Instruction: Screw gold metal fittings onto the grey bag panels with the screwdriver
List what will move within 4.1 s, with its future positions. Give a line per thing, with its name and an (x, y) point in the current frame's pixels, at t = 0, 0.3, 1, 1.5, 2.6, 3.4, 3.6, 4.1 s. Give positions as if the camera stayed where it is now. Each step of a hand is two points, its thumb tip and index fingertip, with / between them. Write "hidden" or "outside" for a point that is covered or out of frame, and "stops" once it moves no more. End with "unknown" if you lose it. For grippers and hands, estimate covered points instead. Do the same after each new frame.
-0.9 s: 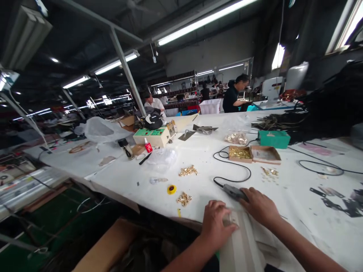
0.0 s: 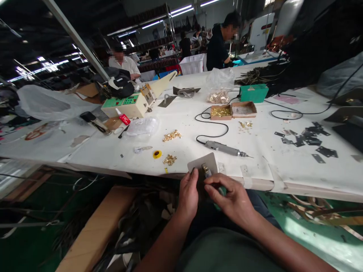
grey bag panel with wrapped handle: (204, 172) (209, 173) (212, 168) (202, 160) (208, 163) (225, 172) hidden hidden
left hand: (198, 169)/(203, 172) (204, 170)/(210, 171) (208, 166)/(212, 164) (202, 161)/(202, 174) (207, 164)/(198, 181) (220, 164)/(221, 170) (229, 174)/(233, 178) (210, 179)/(212, 177)
right hand: (208, 187)/(206, 185) (211, 172)/(214, 169) (224, 158)/(224, 156) (214, 178)/(213, 176) (223, 187)/(215, 184) (242, 175)/(234, 174) unknown

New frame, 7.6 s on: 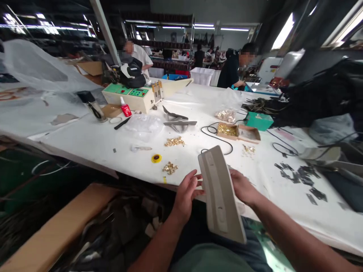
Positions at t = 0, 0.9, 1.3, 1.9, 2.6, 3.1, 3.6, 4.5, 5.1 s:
grey bag panel with wrapped handle: (220, 195) (200, 202) (203, 216) (186, 218) (194, 211) (211, 201) (208, 201) (207, 197) (206, 197)
small gold metal fitting: hidden hidden hidden (178, 168) (204, 175) (212, 193) (213, 192) (211, 190) (209, 189)
left hand: (196, 178)/(197, 172) (200, 197)/(201, 194) (203, 201)/(204, 196) (182, 210)/(185, 204) (189, 199)/(189, 198) (208, 201)/(208, 198) stops

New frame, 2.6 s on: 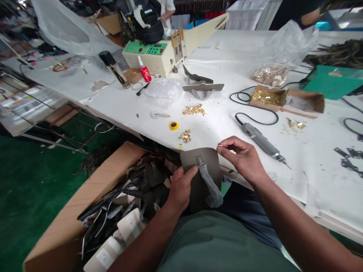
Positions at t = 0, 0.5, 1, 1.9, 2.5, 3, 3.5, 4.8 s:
grey bag panel with wrapped handle: (201, 178) (220, 173) (217, 172) (217, 169) (216, 168) (214, 167) (216, 166) (232, 173)
small gold metal fitting: (220, 146) (226, 166) (227, 166) (224, 163) (222, 161) (221, 161) (225, 163) hidden
left hand: (198, 167)/(199, 165) (219, 172)/(220, 170) (216, 172)/(218, 170) (217, 171)/(219, 169) (217, 172)/(218, 169) (216, 171)/(217, 168) (217, 171)/(218, 166) (221, 179)/(225, 157)
right hand: (219, 148)/(221, 148) (227, 169)/(225, 167) (228, 170)/(227, 167) (229, 169)/(226, 168) (225, 166)/(224, 165) (225, 168)/(223, 166) (228, 167)/(225, 166) (231, 172)/(229, 161)

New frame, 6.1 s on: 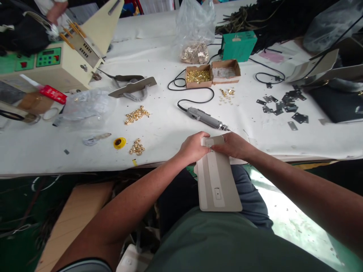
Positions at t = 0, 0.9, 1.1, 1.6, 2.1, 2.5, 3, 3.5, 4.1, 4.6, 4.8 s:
right hand: (214, 147)/(219, 150) (253, 117)/(252, 119) (265, 109)/(264, 110) (258, 109)/(257, 109) (258, 110)/(259, 110) (242, 102)/(241, 103) (237, 105)/(237, 105) (238, 103)/(238, 105) (238, 102)/(238, 105) (241, 100)/(240, 101) (233, 112)/(233, 115)

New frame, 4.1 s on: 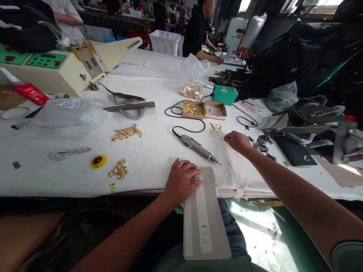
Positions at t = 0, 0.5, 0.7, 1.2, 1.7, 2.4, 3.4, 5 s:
grey electric screwdriver: (197, 148) (197, 148) (197, 148) (197, 148) (197, 148) (197, 148) (227, 148) hidden
right hand: (225, 139)/(225, 141) (228, 138)/(227, 138) (223, 148)/(222, 150) (202, 178)/(203, 182) (202, 178)/(204, 180) (205, 171)/(207, 175) (205, 156)/(211, 160) unknown

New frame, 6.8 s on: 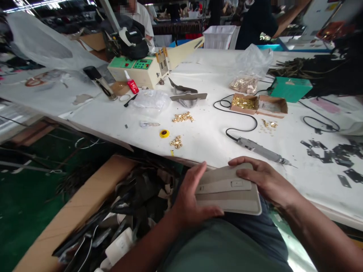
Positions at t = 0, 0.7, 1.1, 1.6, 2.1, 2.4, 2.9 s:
grey bag panel with wrapped handle: (228, 190) (192, 179) (190, 175) (189, 177) (209, 169) (221, 170) (228, 171)
small gold metal fitting: hidden hidden (178, 139) (184, 136) (216, 165) (226, 171) (234, 172)
left hand: (224, 212)/(205, 166) (190, 177)/(197, 179) (188, 174)/(195, 176) (187, 177)/(193, 176) (211, 174)/(212, 172) (224, 178)/(223, 175) (231, 180)/(230, 179)
right hand: (236, 171)/(231, 166) (179, 134)/(177, 134) (179, 138)/(178, 140) (183, 135)/(186, 136) (218, 166)/(220, 168) (229, 173)/(227, 172) (239, 176)/(237, 176)

